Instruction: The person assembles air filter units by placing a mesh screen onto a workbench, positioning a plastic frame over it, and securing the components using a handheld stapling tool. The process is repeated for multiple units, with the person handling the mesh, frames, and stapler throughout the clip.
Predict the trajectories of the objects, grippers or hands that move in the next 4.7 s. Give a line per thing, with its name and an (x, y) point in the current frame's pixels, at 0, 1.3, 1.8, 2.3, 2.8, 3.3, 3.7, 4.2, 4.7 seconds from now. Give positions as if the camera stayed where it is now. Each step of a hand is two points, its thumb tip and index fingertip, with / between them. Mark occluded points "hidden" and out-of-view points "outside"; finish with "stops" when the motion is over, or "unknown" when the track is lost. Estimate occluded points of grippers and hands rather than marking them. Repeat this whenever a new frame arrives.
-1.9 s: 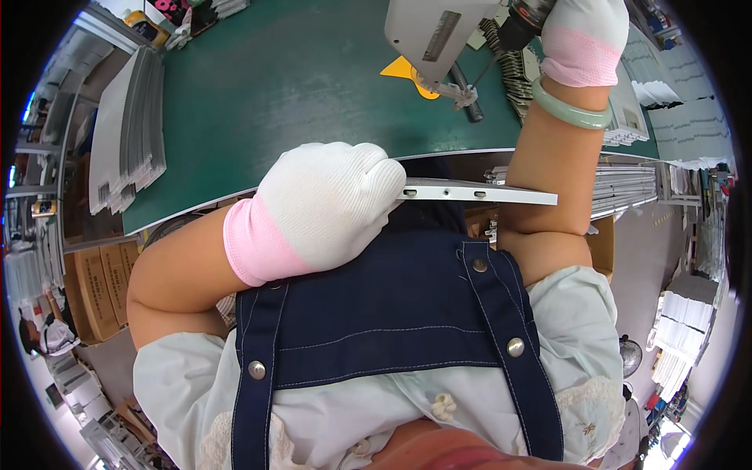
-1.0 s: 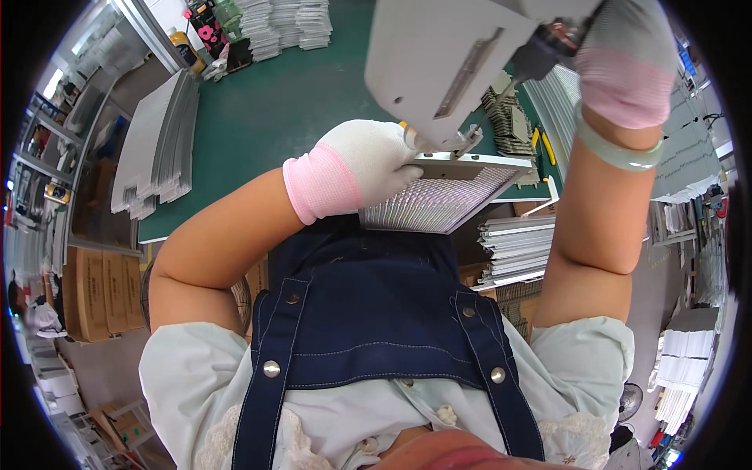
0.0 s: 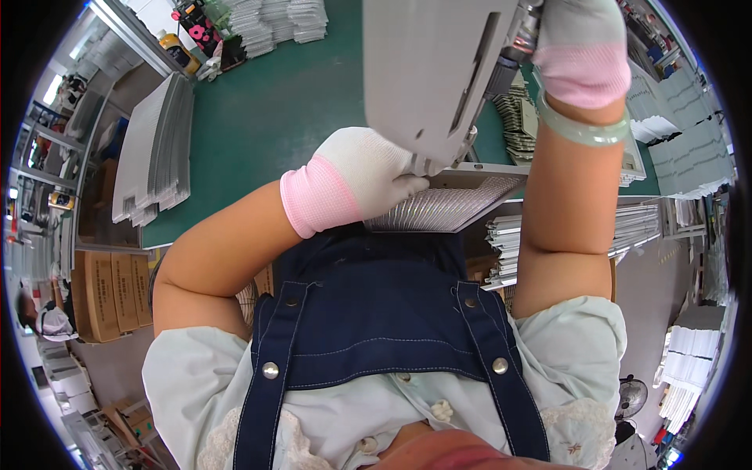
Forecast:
aluminium-framed mesh filter: (437, 200) (386, 200) (233, 113) (248, 128) (251, 126) (277, 156) (285, 153) (262, 122) (580, 83)
black-handled mallet: (458, 154) (458, 154) (451, 117) (341, 14) outside (386, 86) (357, 80) (384, 91) (384, 91)
left hand: (419, 181)/(408, 159) (342, 207)/(332, 190) (175, 192)/(176, 186) (204, 188)/(206, 184) (203, 191)/(203, 187) (340, 237)/(348, 198) (335, 224)/(352, 199) (313, 200)/(290, 154) (297, 206)/(286, 176)

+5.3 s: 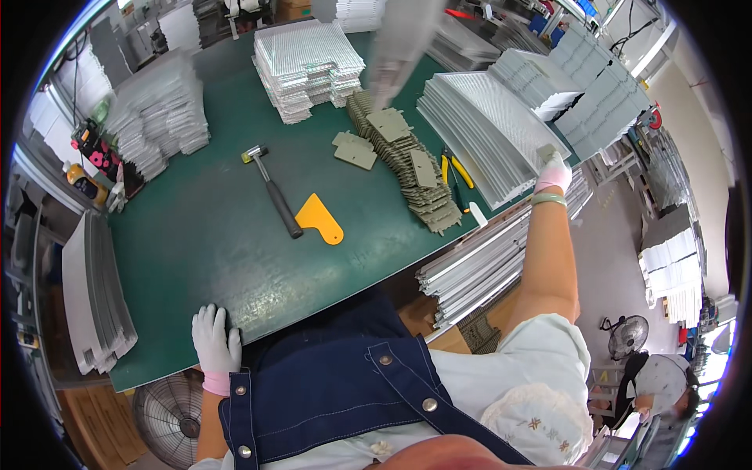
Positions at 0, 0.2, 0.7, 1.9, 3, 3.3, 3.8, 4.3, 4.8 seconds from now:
notched metal mesh sheet: (80, 294) (80, 294) (80, 294) (42, 267) (188, 246) (234, 241) (233, 237) stops
left hand: (232, 331)/(219, 309) (231, 331)/(220, 308) (175, 331)/(153, 309) (54, 351)/(50, 340) unknown
right hand: (555, 151)/(555, 156) (553, 155)/(561, 156) (522, 160)/(533, 150) (300, 302)/(289, 287) (492, 205)/(513, 192) (439, 201)/(462, 186) (403, 191)/(425, 173) (423, 215)/(449, 190) (328, 255)/(328, 225)

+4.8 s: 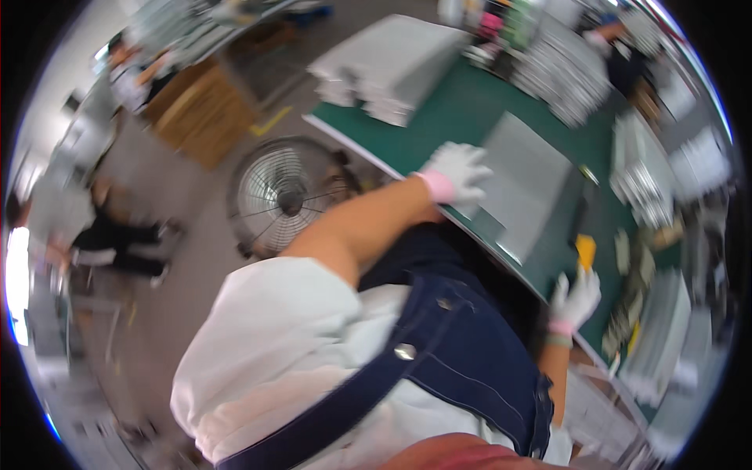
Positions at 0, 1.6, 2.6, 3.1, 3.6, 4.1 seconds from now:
notched metal mesh sheet: (517, 182) (521, 211) (521, 211) (525, 210) (530, 208) (532, 204)
notched metal mesh sheet: hidden (576, 44) (546, 207) (531, 206) stops
left hand: (482, 196)/(489, 173) outside (511, 207)/(497, 181) (498, 207)/(484, 185) (496, 208)/(500, 181) (497, 231)/(494, 195)
right hand: (565, 280)/(585, 269) (517, 270)/(536, 249) (557, 245)/(586, 246) (543, 241)/(568, 243) (545, 248)/(570, 248) (591, 190)/(596, 195)

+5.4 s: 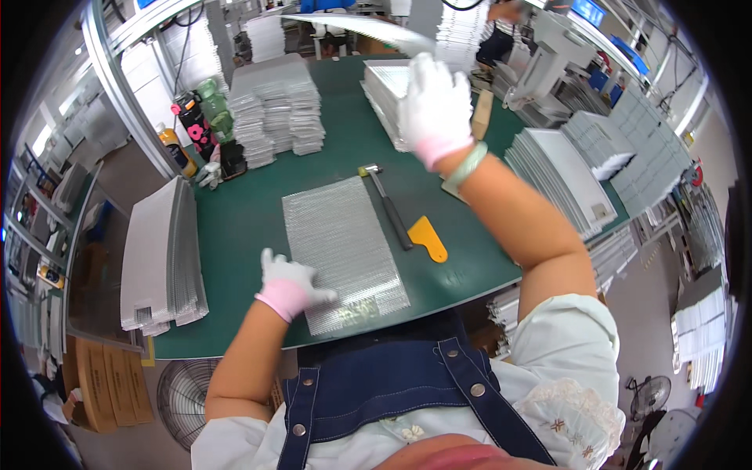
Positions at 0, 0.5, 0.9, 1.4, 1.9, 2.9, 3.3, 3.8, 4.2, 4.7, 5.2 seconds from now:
shiny notched metal mesh sheet: (353, 28) (341, 220) (343, 242) (342, 245) (344, 247) (342, 252) (342, 252) (342, 256) (345, 257) (346, 262) (345, 271)
grey-green plastic latch plate: (455, 189) (455, 189) (455, 189) (455, 189) (455, 189) (453, 181) (465, 228) (470, 242) (441, 289) (369, 340) (364, 341)
left hand: (336, 295)/(306, 271) (304, 289)/(299, 266) (324, 287)/(287, 277) (327, 290)/(298, 290) (330, 292)/(305, 288) (346, 347)/(338, 321) (347, 348)/(333, 354) (331, 327)/(341, 329) (336, 328)/(346, 326) (339, 331)/(345, 324) (351, 341)/(356, 340)
right hand: (412, 97)/(416, 68) (420, 261)/(434, 213) (385, 283)/(405, 254) (384, 283)/(401, 258) (383, 282)/(394, 269) (451, 191)/(456, 187) (456, 232)/(470, 221) (463, 242)/(476, 220) (444, 277)/(440, 270) (382, 333)/(370, 328) (379, 327)/(372, 326)

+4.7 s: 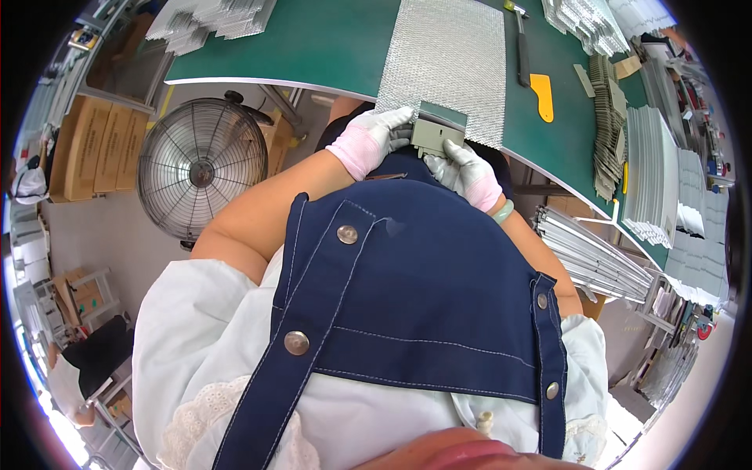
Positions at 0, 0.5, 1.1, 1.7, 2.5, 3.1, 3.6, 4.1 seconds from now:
grey-green plastic latch plate: (436, 137) (434, 132) (434, 133) (436, 123) (453, 144) (455, 133) (445, 127) (434, 121)
bendable aluminium frame strip: hidden hidden hidden hidden hidden hidden (572, 269) (586, 234)
left hand: (408, 109)/(415, 111) (416, 127)/(415, 134) (412, 122)/(412, 133) (442, 91)/(461, 66) (450, 114)/(470, 93) (444, 122)/(475, 86) (450, 126)/(476, 91) (519, 207)/(542, 165)
right hand: (449, 142)/(436, 133) (454, 132)/(441, 130) (473, 132)/(451, 132) (430, 128)/(414, 139) (452, 145)/(435, 156) (457, 168)/(448, 178) (545, 248)/(546, 264) (562, 215)/(547, 202)

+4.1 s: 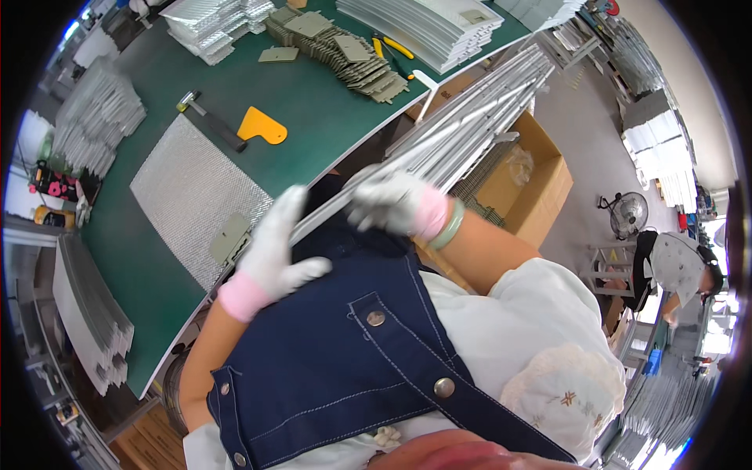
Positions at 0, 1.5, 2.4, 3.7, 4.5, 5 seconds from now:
shiny notched metal mesh sheet: (197, 197) (197, 197) (197, 197) (212, 230) stops
grey-green plastic latch plate: (230, 239) (230, 239) (230, 239) (247, 273) stops
bendable aluminium frame strip: (405, 159) (287, 294) (277, 299) (279, 293) (277, 290) (268, 293)
left hand: (318, 255)/(299, 196) (222, 301)/(228, 303) (213, 317)/(222, 307) (223, 307)/(220, 290) (221, 303)/(221, 289) (209, 300)/(215, 290)
right hand: (366, 186)/(351, 190) (277, 222)/(277, 181) (279, 227)/(283, 231) (280, 228)/(280, 228) (271, 219)/(272, 224) (266, 226)/(268, 226)

